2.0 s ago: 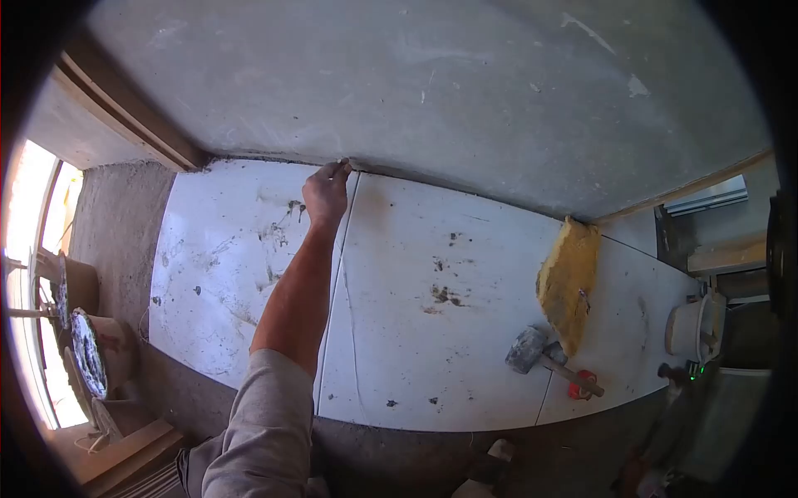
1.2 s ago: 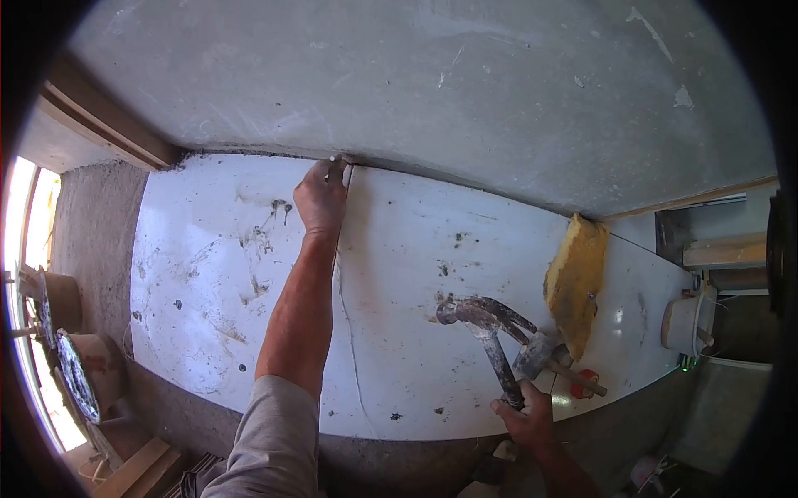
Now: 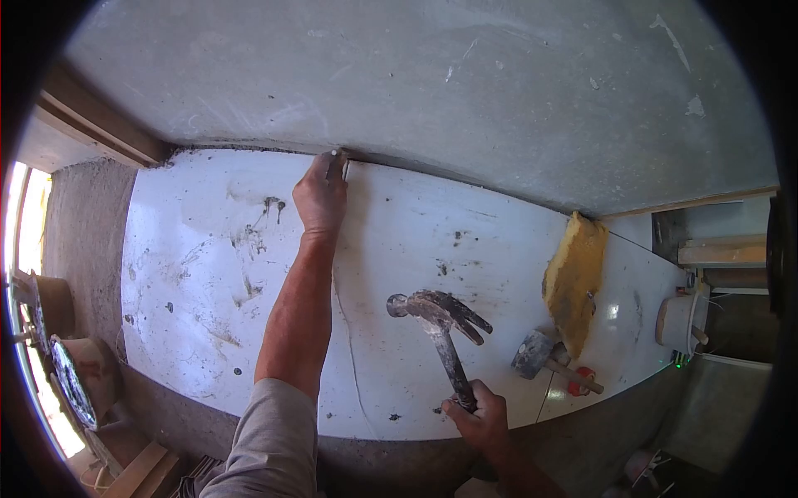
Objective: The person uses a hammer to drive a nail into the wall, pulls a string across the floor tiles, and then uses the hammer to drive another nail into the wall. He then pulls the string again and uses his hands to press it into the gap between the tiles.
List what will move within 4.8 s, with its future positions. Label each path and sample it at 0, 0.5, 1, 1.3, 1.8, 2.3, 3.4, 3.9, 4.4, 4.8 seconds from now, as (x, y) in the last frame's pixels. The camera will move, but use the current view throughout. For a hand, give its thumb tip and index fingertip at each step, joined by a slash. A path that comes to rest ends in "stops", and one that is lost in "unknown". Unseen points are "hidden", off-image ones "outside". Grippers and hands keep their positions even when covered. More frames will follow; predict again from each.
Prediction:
claw hammer: (446, 349) (426, 335) (411, 237) (368, 188) (376, 189) (376, 188) (368, 187) (368, 185) (446, 323) (453, 346)
left hand: (340, 160)/(336, 157) (342, 159)/(339, 156) (342, 158)/(339, 155) (342, 161)/(339, 161) (343, 161)/(339, 160) (343, 160)/(339, 161) (341, 158)/(339, 161) (336, 161)/(335, 163) (331, 180)/(324, 175) (338, 175)/(340, 166)
right hand: (444, 405)/(457, 401) (425, 396)/(438, 394) (408, 306)/(423, 309) (389, 235)/(403, 254) (393, 241)/(408, 257) (392, 241)/(404, 256) (390, 234)/(407, 246) (391, 232)/(411, 246) (454, 363)/(455, 373) (463, 393)/(463, 402)

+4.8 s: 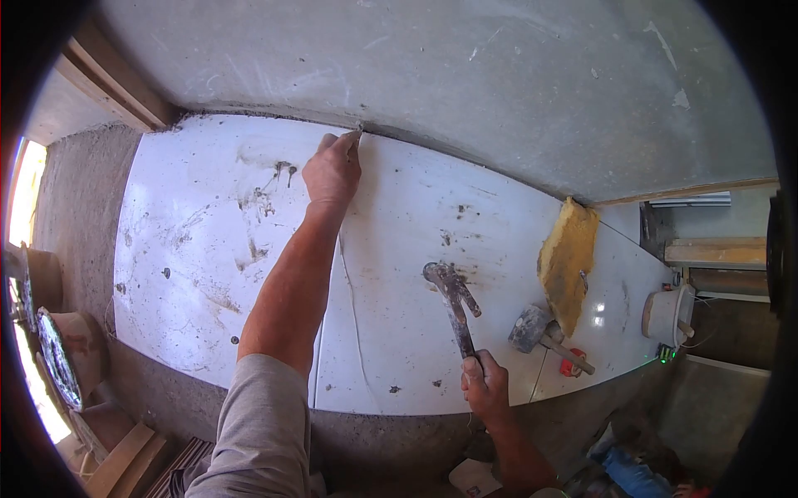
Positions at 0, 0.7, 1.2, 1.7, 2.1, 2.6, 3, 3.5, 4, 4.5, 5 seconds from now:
claw hammer: (456, 314) (445, 343) (443, 351) (446, 348) (445, 341) (390, 160) (389, 160) (394, 155) (394, 150) (448, 203) (469, 285)
left hand: (353, 143)/(354, 135) (354, 148)/(358, 137) (356, 151)/(360, 140) (353, 153)/(357, 132) (356, 155)/(358, 134) (357, 162)/(354, 160) (352, 160)/(353, 157) (353, 159)/(355, 149) (358, 155)/(353, 155) (347, 170)/(350, 150) (343, 224)/(344, 200)
right hand: (467, 359)/(466, 371) (462, 377)/(462, 386) (461, 384)/(457, 394) (468, 383)/(465, 392) (465, 383)/(462, 392) (406, 204)/(417, 221) (405, 198)/(421, 214) (410, 194)/(423, 211) (407, 190)/(421, 209) (458, 248)/(462, 266) (493, 352)/(493, 363)

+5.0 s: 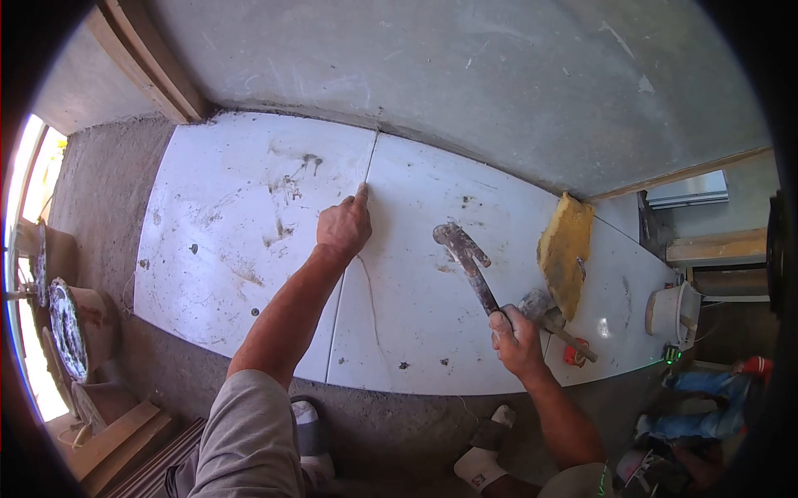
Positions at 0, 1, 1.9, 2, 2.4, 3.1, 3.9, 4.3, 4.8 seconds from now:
claw hammer: (475, 276) (582, 404) (561, 425) (560, 428) (557, 434) stops
thin white string: (368, 276) (346, 292) (336, 349) (332, 357) (326, 402) outside outside hidden hidden
left hand: (362, 208)/(363, 188) (341, 336)/(341, 312) (339, 378)/(340, 360) (333, 385)/(333, 369) (318, 445)/(321, 434) outside unknown
right hand: (495, 314)/(496, 331) (557, 446)/(558, 452) (547, 451)/(551, 441) (533, 470)/(539, 460) outside/(477, 493) outside unknown

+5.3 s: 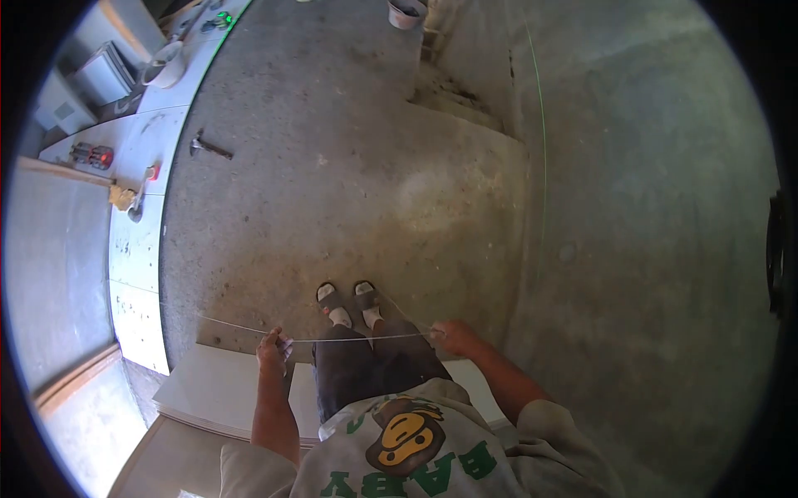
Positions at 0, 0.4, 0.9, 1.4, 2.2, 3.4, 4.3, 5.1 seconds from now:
thin white string: (312, 340) (318, 326) (345, 306) (259, 300) (390, 358) hidden (214, 280) (214, 280)
left hand: (274, 330)/(279, 328) (277, 323)/(283, 322) (283, 310)/(287, 310) (333, 300)/(335, 298) (477, 348)/(474, 343) (458, 364)/(457, 365) (153, 332)/(159, 335) (115, 287)/(116, 290)
right hand: (432, 337)/(435, 334) (471, 300)/(477, 300) (512, 284)/(521, 285) (447, 244)/(451, 244) (530, 364)/(513, 360) (400, 282)/(389, 273) (157, 177)/(162, 172) (130, 219)/(132, 217)

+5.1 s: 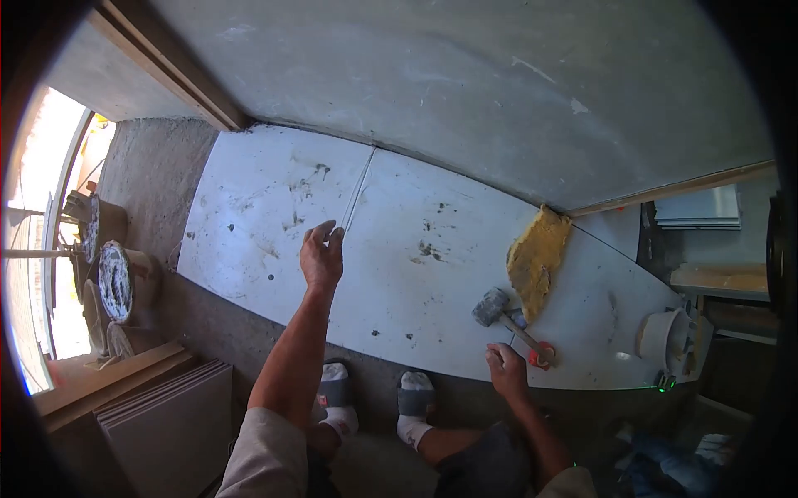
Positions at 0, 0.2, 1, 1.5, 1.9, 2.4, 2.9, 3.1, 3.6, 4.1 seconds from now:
thin white string: (355, 205) (355, 205) (358, 200) (365, 188) (359, 197) stops
left hand: (339, 231)/(331, 224) (363, 166)/(355, 161) (373, 144)/(368, 147) (374, 134)/(371, 135) (369, 144)/(365, 146) stops
right hand: (489, 355)/(491, 348) (509, 340)/(512, 332) (505, 341)/(518, 326) stops

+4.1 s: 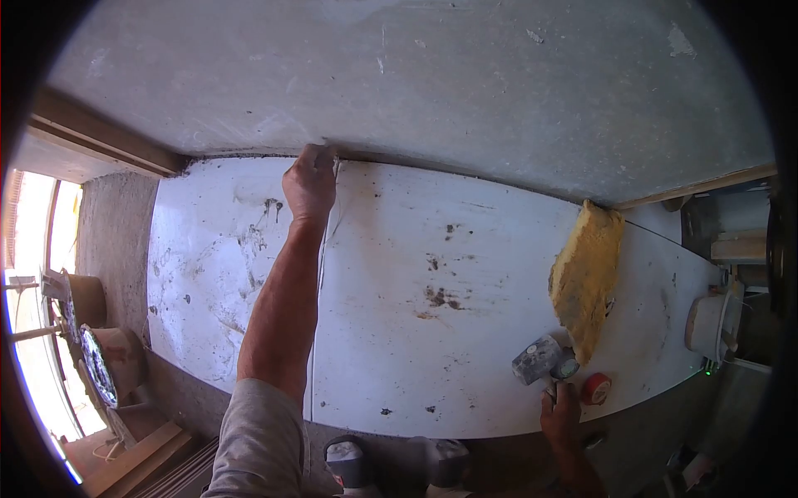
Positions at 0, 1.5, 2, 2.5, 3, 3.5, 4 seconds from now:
claw hammer: hidden (606, 449) (576, 464) (581, 473) (571, 375) (299, 158) (299, 166)
rubber mallet with wooden handle: (549, 377) (465, 327) stops
thin white string: (325, 243) (308, 296) (314, 280) (322, 262) (324, 258) (324, 264) (326, 271)
left hand: (329, 150)/(324, 156) (324, 146)/(316, 147) (307, 154)/(307, 152) (332, 148)/(326, 154) (334, 148)/(328, 156) stops
right hand: (544, 398)/(556, 389) (484, 369)/(497, 354) (576, 455)/(588, 456) (548, 475)/(552, 475) (568, 403)/(576, 371) (359, 178)/(391, 190) (361, 187)/(387, 193)

